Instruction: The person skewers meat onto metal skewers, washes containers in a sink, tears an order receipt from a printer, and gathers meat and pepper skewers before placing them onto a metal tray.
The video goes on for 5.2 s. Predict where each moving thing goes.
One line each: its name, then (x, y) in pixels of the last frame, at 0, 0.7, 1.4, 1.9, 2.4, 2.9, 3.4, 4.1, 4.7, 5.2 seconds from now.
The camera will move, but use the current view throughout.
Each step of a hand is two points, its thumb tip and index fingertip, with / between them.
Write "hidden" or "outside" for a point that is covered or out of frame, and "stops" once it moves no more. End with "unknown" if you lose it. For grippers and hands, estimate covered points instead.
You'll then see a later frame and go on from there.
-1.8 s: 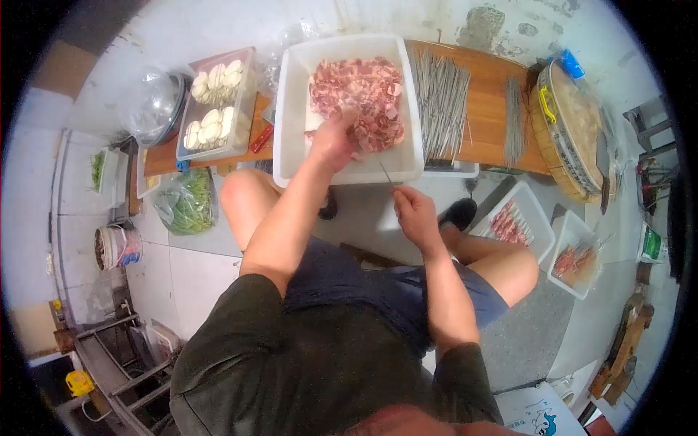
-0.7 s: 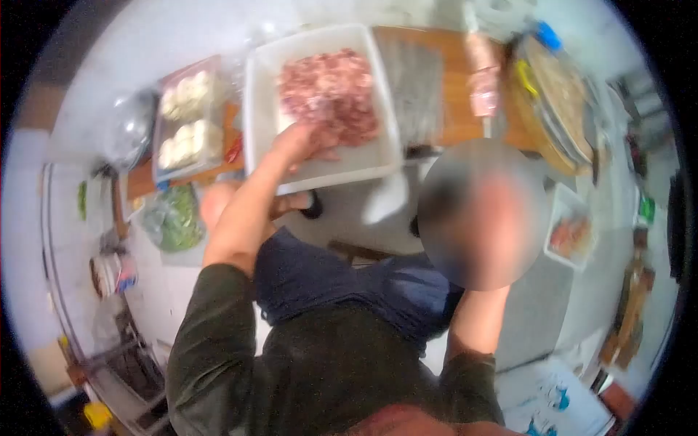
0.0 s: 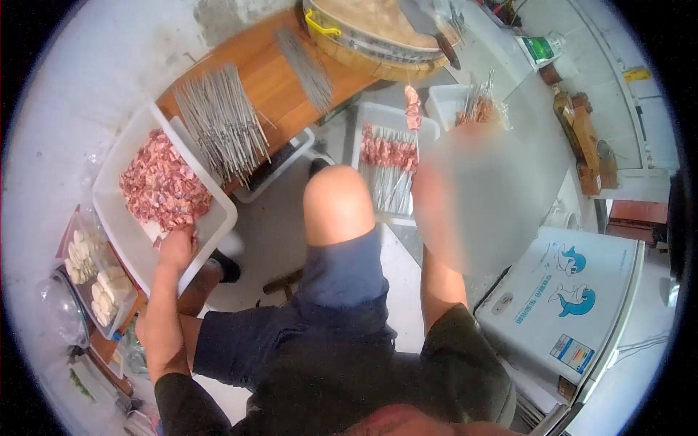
metal skewer with raw meat: (412, 111) (407, 162) hidden hidden hidden hidden hidden hidden hidden hidden
left hand: (194, 238)/(191, 235) (167, 223)/(175, 223) (147, 230)/(153, 224) (114, 223)/(129, 214) (142, 213)/(145, 207) unknown
right hand: (422, 164)/(415, 167) (412, 189)/(417, 187) (365, 129)/(371, 113) (321, 186)/(316, 162) (284, 160)/(281, 147) (157, 262)/(164, 249) (52, 317)/(57, 313) (106, 433)/(103, 428) outside unknown

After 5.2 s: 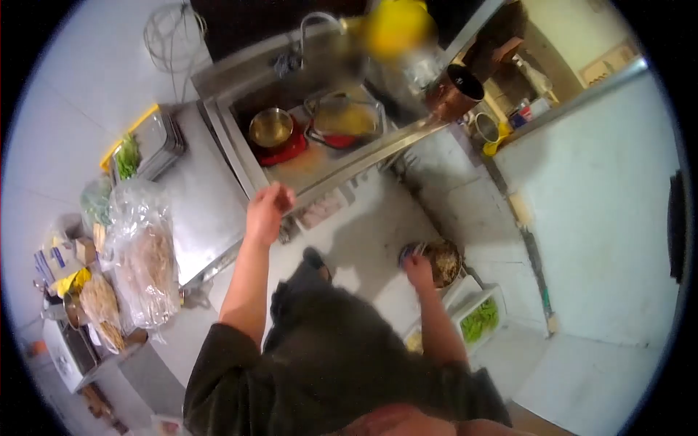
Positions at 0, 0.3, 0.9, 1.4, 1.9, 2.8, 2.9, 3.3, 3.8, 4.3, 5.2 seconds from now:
metal faucet handle: (294, 57) (294, 57) (305, 45) (303, 53) (303, 47) (305, 45) (304, 44) (304, 45) (305, 47) (304, 50) (297, 47)
left hand: (275, 184)/(285, 190) (288, 134)/(295, 139) (334, 90)/(339, 93) (332, 75)/(338, 74) (332, 64)/(337, 71) (318, 63)/(324, 63) (315, 61)/(323, 60) (325, 60)/(329, 60) (351, 59)/(347, 66) (339, 53)/(337, 57) (340, 73)/(335, 77)
right hand: (408, 260)/(410, 261) (413, 140)/(414, 139) (310, 40)/(309, 42) (305, 42)/(302, 44) (313, 40)/(306, 43) (317, 43)/(306, 40) (317, 43)/(305, 40) (317, 43)/(307, 41) (312, 46)/(304, 44) (307, 47)/(302, 46) (317, 13)/(312, 17)

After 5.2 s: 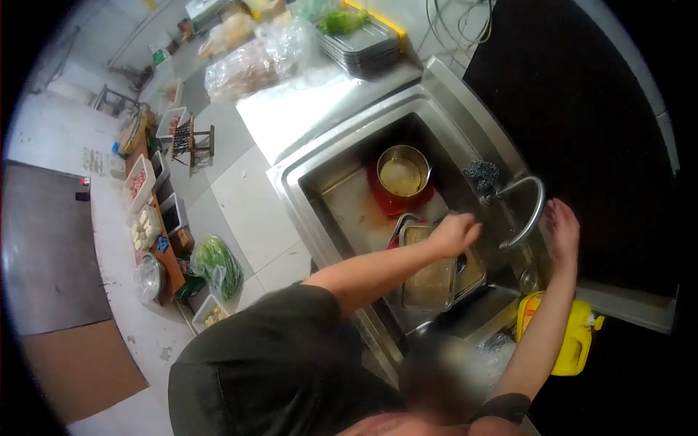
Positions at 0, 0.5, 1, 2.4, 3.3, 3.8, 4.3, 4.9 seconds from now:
left hand: (465, 252)/(461, 246) (416, 260)/(429, 255) (408, 248)/(413, 243) (421, 259)/(418, 256) (413, 246)/(416, 240) (414, 254)/(412, 253) stops
right hand: (557, 205)/(553, 199) (511, 324)/(523, 302) (375, 399)/(399, 387) (335, 388)/(351, 382) (338, 380)/(353, 373) (334, 384)/(354, 376) stops

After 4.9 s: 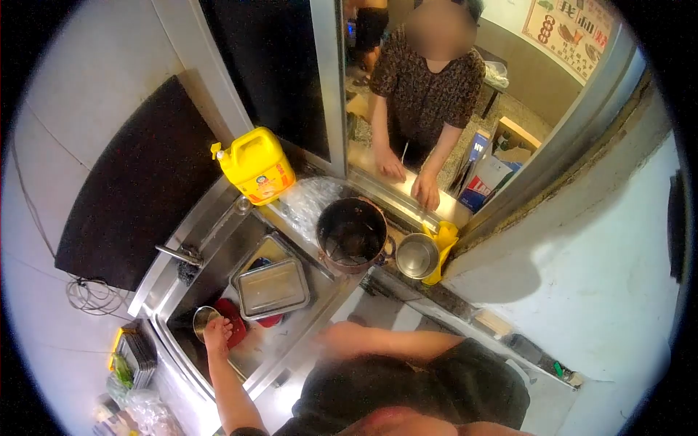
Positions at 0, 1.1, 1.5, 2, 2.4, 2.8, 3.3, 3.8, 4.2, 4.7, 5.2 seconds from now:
white paper order receipt: hidden hidden hidden hidden hidden outside outside outside outside (108, 431) (107, 426)
left hand: (220, 318)/(223, 318) (231, 347)/(232, 347) outside outside outside outside unknown
right hand: (325, 356)/(316, 342) (262, 379)/(260, 369) outside (137, 416)/(141, 419) outside outside outside unknown

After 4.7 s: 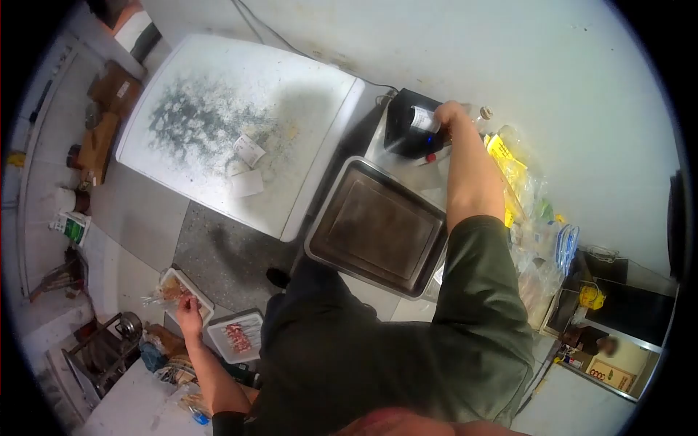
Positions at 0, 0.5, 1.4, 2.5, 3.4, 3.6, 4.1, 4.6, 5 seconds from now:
white paper order receipt: (424, 119) (424, 112) (259, 86) (186, 125) (184, 123) (184, 124) (188, 119) (208, 107) (175, 111)
left hand: (193, 298)/(195, 297) (193, 290)/(195, 289) (160, 291)/(163, 291) (117, 244)/(119, 245) (111, 234)/(113, 234) (110, 231)/(112, 231) (108, 221)/(112, 224) (121, 268)/(124, 270) (137, 309)/(142, 310)
right hand: (439, 116)/(440, 119) (438, 110)/(441, 111) (259, 76)/(262, 75) (182, 112)/(184, 109) (176, 134)/(181, 112) (176, 134)/(181, 111) (185, 133)/(183, 112) (195, 110)/(210, 108) (165, 118)/(173, 108)

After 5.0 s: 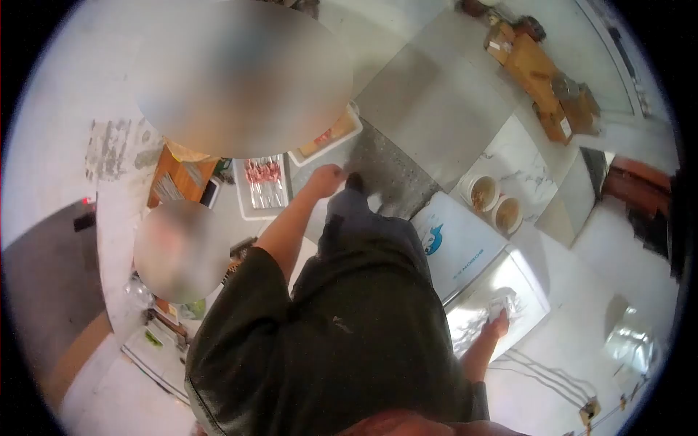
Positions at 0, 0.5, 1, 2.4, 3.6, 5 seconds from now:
white paper order receipt: (499, 310) (515, 151) (413, 76) (383, 96) (311, 125) (341, 195)
left hand: (344, 177)/(339, 175) (292, 211)/(292, 215) (312, 246)/(315, 248) (303, 245)/(306, 247) (276, 295)/(282, 297) (273, 189)/(272, 190)
right hand: (500, 309)/(503, 310) (520, 152)/(516, 149) (429, 68)/(419, 67) (395, 84)/(384, 85) (306, 113)/(303, 117) (338, 189)/(346, 192)

